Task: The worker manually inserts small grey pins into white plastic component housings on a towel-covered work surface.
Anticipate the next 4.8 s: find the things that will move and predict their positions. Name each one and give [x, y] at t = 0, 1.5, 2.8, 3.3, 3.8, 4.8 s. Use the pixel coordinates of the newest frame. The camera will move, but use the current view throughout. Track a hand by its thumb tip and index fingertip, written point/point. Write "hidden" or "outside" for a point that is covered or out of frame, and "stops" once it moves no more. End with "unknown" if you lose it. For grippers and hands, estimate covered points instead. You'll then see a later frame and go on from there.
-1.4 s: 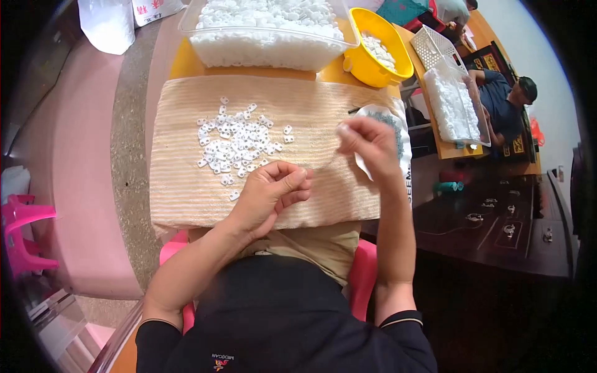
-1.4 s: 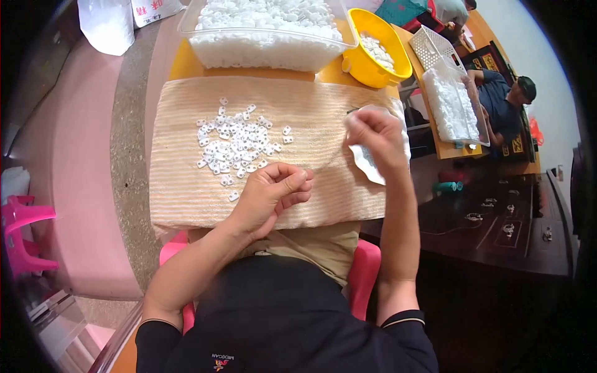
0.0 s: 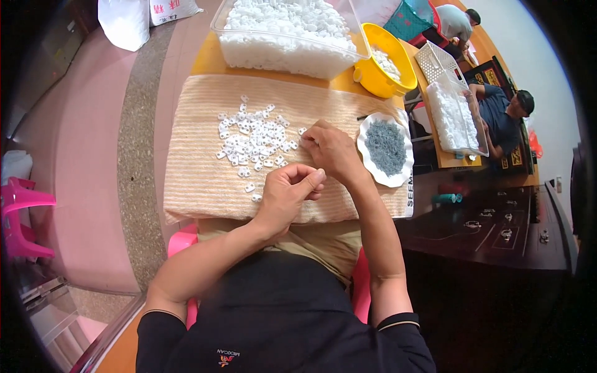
left hand: [320, 173]/[322, 178] [313, 171]/[315, 167] [316, 179]/[317, 175] stops
right hand: [309, 142]/[311, 138] [365, 164]/[370, 156] [358, 152]/[365, 148] [358, 152]/[360, 151] [329, 173]/[325, 170] [326, 177]/[322, 175]

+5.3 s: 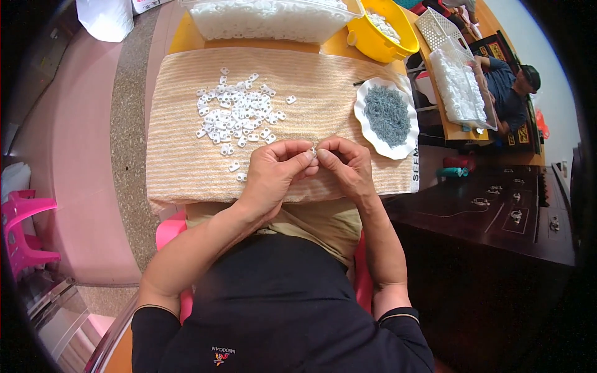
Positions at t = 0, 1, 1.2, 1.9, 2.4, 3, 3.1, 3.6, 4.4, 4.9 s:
white plastic housing: [313, 153] [310, 155] [311, 151] [313, 153] [314, 157] [317, 154] [318, 153] [346, 183] [349, 189] [344, 181]
left hand: [309, 152]/[312, 147] [310, 158]/[311, 151] [309, 152]/[312, 147] [310, 152]/[314, 147] [313, 157]/[316, 153] [315, 156]/[317, 152] [315, 156]/[317, 152] [339, 188]/[344, 176] [342, 196]/[345, 185] [339, 189]/[343, 178]
right hand: [320, 153]/[317, 152] [316, 151]/[311, 158] [319, 149]/[311, 153] [321, 150]/[315, 152] [319, 153]/[316, 158] [323, 153]/[319, 157] [326, 151]/[321, 157] [319, 143]/[317, 148] [265, 143]/[255, 133] [221, 126]/[213, 113]

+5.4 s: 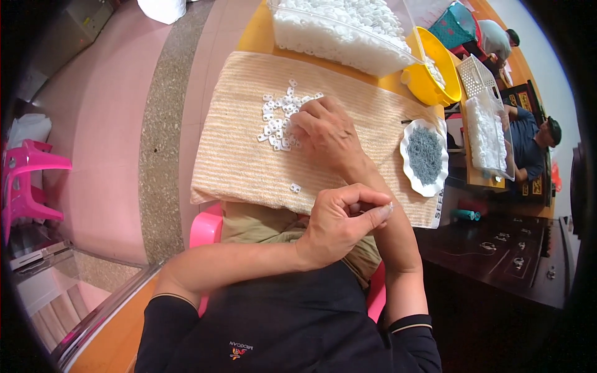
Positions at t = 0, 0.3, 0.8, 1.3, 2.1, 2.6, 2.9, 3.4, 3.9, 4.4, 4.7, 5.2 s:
white plastic housing: [391, 206] [389, 205] [387, 200] [373, 184] [352, 163] [354, 166] [354, 165] [355, 167] [354, 171] [355, 171] [358, 173] [361, 173]
white plastic housing cover: hidden hidden hidden [356, 133] [356, 158] [357, 164] [361, 164] [363, 164] [358, 170] [358, 170] [363, 172] [365, 172]
left hand: [385, 210]/[388, 203] [383, 211]/[385, 201] [382, 205]/[385, 195] [367, 187]/[369, 179] [347, 162]/[348, 156] [349, 165]/[350, 159] [350, 165]/[351, 160] [350, 168]/[351, 160] [351, 170]/[352, 165] [351, 170]/[352, 165] [354, 171]/[355, 166] [357, 171]/[358, 166]
right hand: [301, 130]/[300, 123] [282, 133]/[278, 125] [318, 123]/[316, 117] [363, 138]/[359, 131] [361, 166]/[359, 151] [360, 174]/[355, 156] [363, 173]/[359, 156] [365, 174]/[361, 156] [361, 180]/[356, 162] [361, 180]/[357, 163] [365, 182]/[360, 163] [367, 182]/[362, 163]

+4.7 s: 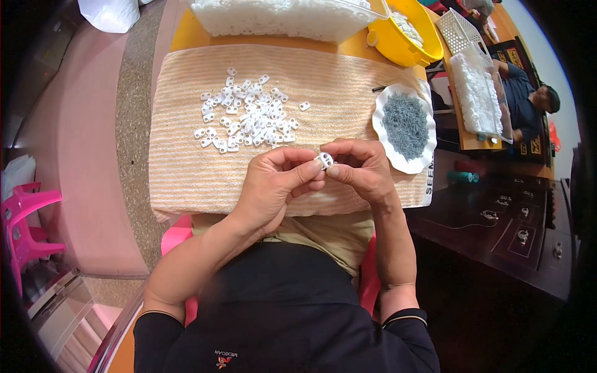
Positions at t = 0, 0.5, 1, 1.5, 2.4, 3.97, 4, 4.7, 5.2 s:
white plastic housing: [320, 162] [322, 163] [322, 169] [322, 180] [322, 188] [318, 176] [319, 174] hidden hidden
white plastic housing cover: [326, 160] [327, 161] [328, 167] [329, 179] [327, 187] [322, 176] [323, 173] hidden hidden
left hand: [313, 163]/[315, 155] [316, 163]/[318, 156] [317, 167]/[316, 159] [320, 176]/[314, 170] [317, 187]/[310, 180] [313, 177]/[311, 172] [313, 175]/[312, 171] [319, 165]/[321, 165] [326, 172]/[326, 173]
right hand: [330, 172]/[322, 150] [331, 174]/[323, 151] [329, 181]/[325, 158] [327, 198]/[327, 167] [324, 207]/[324, 174] [319, 188]/[316, 163] [322, 186]/[319, 161] [429, 54]/[435, 47] [346, 115]/[349, 104]

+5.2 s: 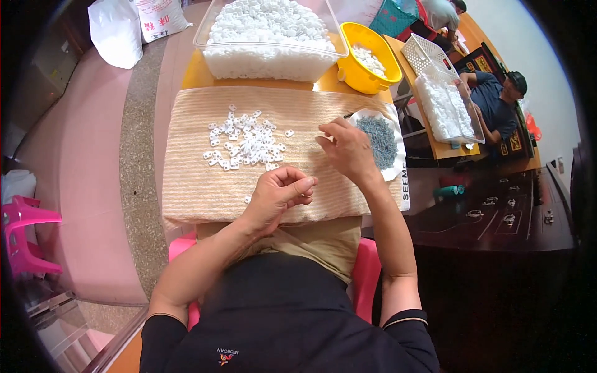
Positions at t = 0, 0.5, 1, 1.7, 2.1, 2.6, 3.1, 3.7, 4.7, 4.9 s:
white plastic housing: [289, 133] [293, 144] [296, 156] [305, 176] stops
left hand: [308, 179]/[309, 181] [305, 176]/[306, 176] [288, 161]/[289, 163] [306, 179]/[306, 171] stops
right hand: [323, 138]/[325, 129] [294, 135]/[295, 133] [302, 158]/[301, 155] [311, 173]/[308, 172] [347, 155]/[349, 150] [347, 150]/[355, 148] [344, 147]/[349, 146] [316, 177]/[317, 173] [312, 185]/[314, 184] [312, 186]/[315, 186]

